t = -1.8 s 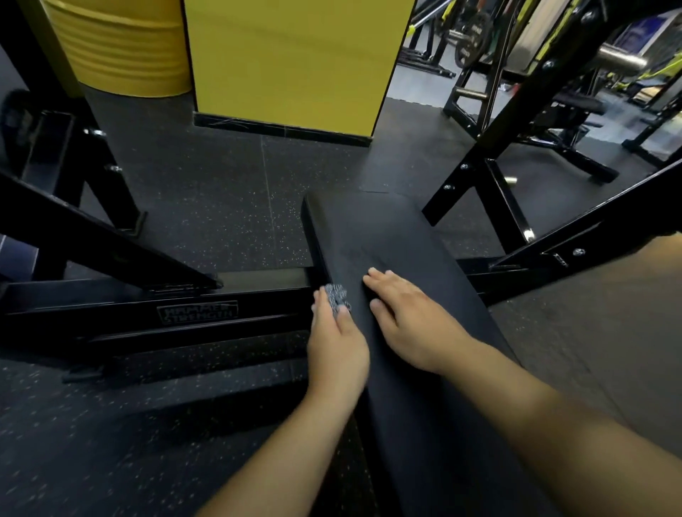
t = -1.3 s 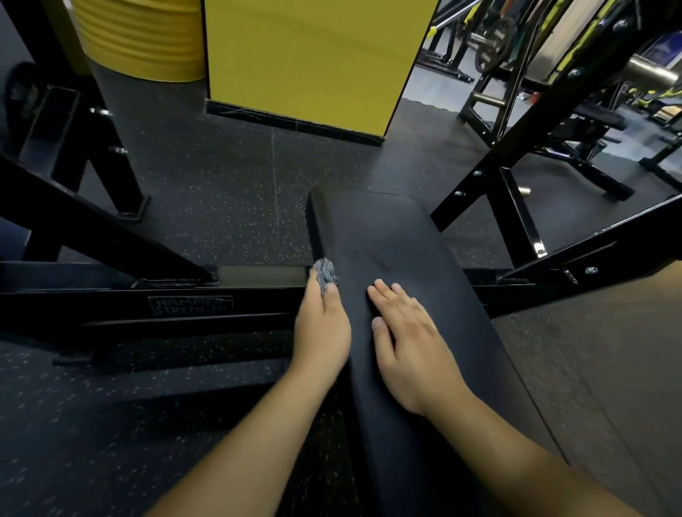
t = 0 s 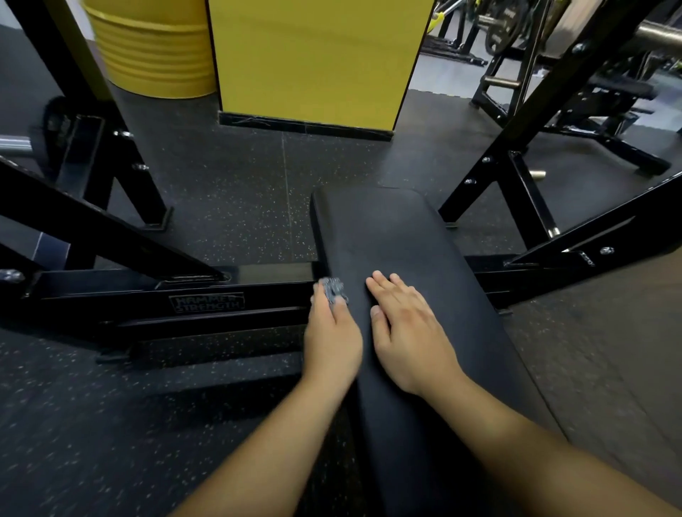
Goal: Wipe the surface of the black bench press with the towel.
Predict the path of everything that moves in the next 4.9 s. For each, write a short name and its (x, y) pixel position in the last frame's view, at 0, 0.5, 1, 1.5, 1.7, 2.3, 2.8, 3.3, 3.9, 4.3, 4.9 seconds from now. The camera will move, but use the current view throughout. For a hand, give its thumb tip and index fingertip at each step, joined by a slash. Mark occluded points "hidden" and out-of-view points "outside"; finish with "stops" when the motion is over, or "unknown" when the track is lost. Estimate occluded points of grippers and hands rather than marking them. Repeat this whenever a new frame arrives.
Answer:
small gray patterned towel: (334, 289) (335, 286) (341, 314) (344, 318) (362, 395) (346, 346) (338, 314) (355, 412) (331, 286) (360, 410) (337, 282)
left hand: (335, 294)/(327, 277) (336, 294)/(339, 271) (341, 321)/(328, 297) (345, 330)/(337, 300) (363, 416)/(344, 370) (346, 362)/(336, 328) (337, 321)/(328, 300) (359, 432)/(342, 386) (335, 284)/(327, 280) (366, 423)/(337, 380) (339, 293)/(316, 271)
right hand: (378, 307)/(371, 276) (380, 307)/(372, 276) (380, 310)/(369, 281) (383, 309)/(371, 282) (399, 344)/(391, 310) (414, 428)/(403, 376) stops

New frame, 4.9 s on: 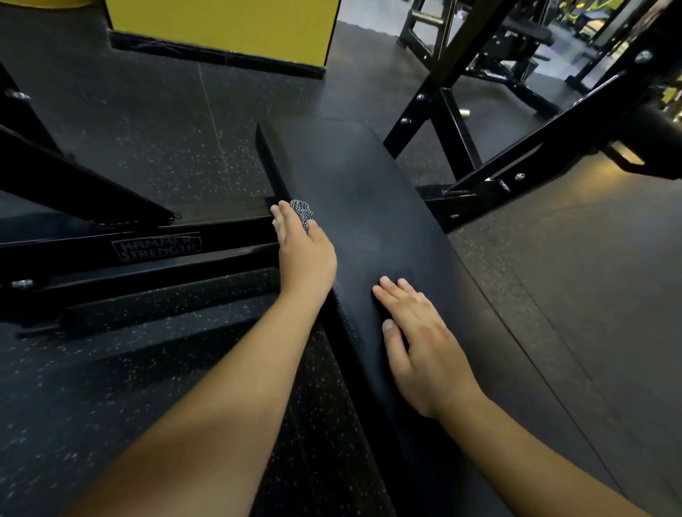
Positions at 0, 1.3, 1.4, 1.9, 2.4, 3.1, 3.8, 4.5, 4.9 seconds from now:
small gray patterned towel: (302, 212) (367, 379) (341, 318) (364, 363) (345, 333) (385, 426) (344, 331) (372, 392) (366, 390)
left hand: (306, 222)/(278, 203) (377, 384)/(334, 349) (348, 327)/(313, 303) (376, 376)/(335, 337) (355, 340)/(317, 313) (398, 432)/(352, 389) (359, 342)/(321, 311) (384, 398)/(340, 371) (385, 401)/(341, 369)
right hand: (390, 322)/(375, 287) (389, 320)/(376, 286) (389, 319)/(375, 285) (392, 321)/(378, 288) (387, 319)/(373, 286) (389, 319)/(374, 286) (389, 317)/(375, 284) (394, 329)/(381, 294) (436, 437)/(420, 382)

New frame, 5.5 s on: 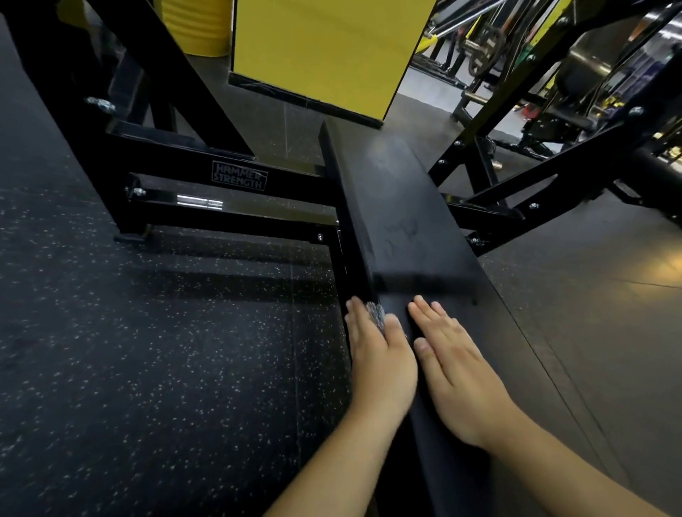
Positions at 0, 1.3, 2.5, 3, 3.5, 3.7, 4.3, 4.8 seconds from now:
small gray patterned towel: (376, 317) (365, 278) (381, 321) (376, 315) (407, 406) (418, 425) (399, 347) (427, 441)
left hand: (387, 311)/(353, 292) (376, 275)/(348, 260) (390, 325)/(364, 297) (384, 311)/(356, 290) (417, 410)/(387, 363) (429, 423)/(391, 372) (406, 357)/(377, 318) (435, 444)/(393, 387)
right hand: (422, 340)/(413, 303) (425, 341)/(414, 304) (428, 338)/(416, 302) (428, 341)/(414, 303) (427, 346)/(415, 308) (427, 342)/(416, 305) (427, 339)/(415, 307) (485, 471)/(473, 408)

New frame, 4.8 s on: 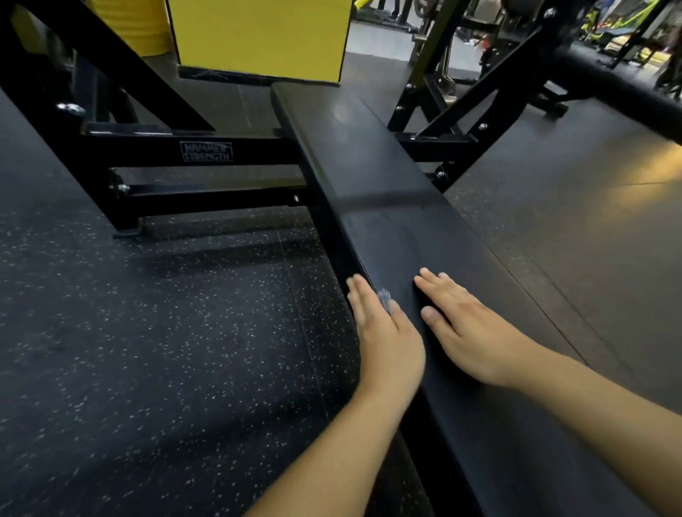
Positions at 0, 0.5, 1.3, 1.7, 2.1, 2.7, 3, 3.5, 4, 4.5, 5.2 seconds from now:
small gray patterned towel: (385, 300) (359, 256) (354, 251) (394, 339) (349, 234) (405, 367) (389, 321) (394, 331) (373, 286) (404, 351) (383, 326)
left hand: (389, 298)/(355, 270) (364, 261)/(337, 239) (360, 255)/(330, 241) (405, 338)/(365, 307) (353, 238)/(324, 226) (417, 367)/(378, 338) (395, 319)/(358, 304) (403, 334)/(365, 311) (378, 293)/(345, 282) (413, 358)/(376, 325) (395, 328)/(361, 306)
right hand: (427, 307)/(418, 272) (430, 317)/(420, 283) (431, 317)/(420, 284) (433, 318)/(421, 286) (433, 315)/(422, 283) (454, 351)/(442, 316) (469, 402)/(457, 353) (470, 397)/(459, 351) stops

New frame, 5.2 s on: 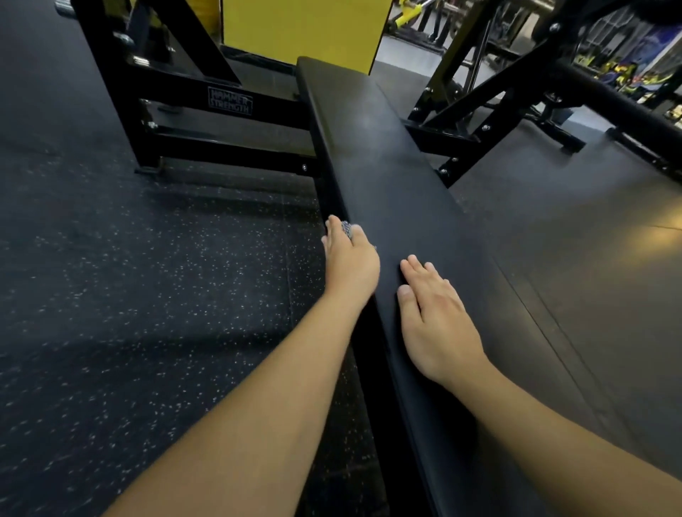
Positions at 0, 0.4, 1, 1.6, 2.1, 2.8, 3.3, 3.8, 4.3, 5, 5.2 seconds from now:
small gray patterned towel: (346, 229) (368, 298) (350, 223) (376, 320) (357, 257) (360, 270) (396, 385) (379, 316) (369, 288) (408, 421) (399, 381)
left hand: (354, 227)/(332, 214) (374, 297)/(356, 273) (354, 224)/(336, 212) (381, 318)/(354, 288) (363, 261)/(343, 242) (364, 271)/(342, 250) (399, 387)/(373, 339) (381, 317)/(354, 292) (380, 281)/(354, 260) (414, 427)/(379, 371) (401, 380)/(369, 337)
right hand: (408, 287)/(406, 257) (408, 290)/(406, 261) (410, 286)/(405, 256) (409, 287)/(405, 259) (411, 287)/(405, 260) (411, 289)/(404, 261) (410, 288)/(405, 261) (431, 331)/(427, 294) (435, 347)/(427, 308) stops

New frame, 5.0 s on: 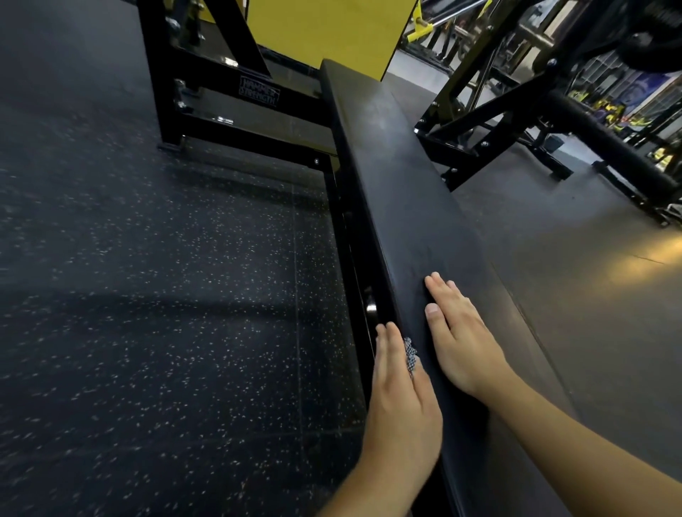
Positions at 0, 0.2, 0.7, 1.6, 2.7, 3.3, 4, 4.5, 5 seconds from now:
small gray patterned towel: (410, 354) (404, 326) (387, 265) (389, 261) (399, 302) (458, 516) (404, 328) (427, 412) (386, 265)
left hand: (415, 358)/(389, 317) (406, 324)/(381, 292) (390, 268)/(370, 247) (390, 264)/(368, 242) (401, 307)/(376, 281) (468, 508)/(429, 441) (410, 326)/(383, 293) (436, 403)/(400, 355) (390, 263)/(368, 241)
right hand: (435, 306)/(430, 276) (434, 306)/(428, 276) (435, 305)/(430, 276) (435, 304)/(430, 275) (462, 401)/(451, 354) (464, 402)/(450, 357) (466, 403)/(452, 357) (465, 403)/(452, 357) (467, 398)/(452, 352)

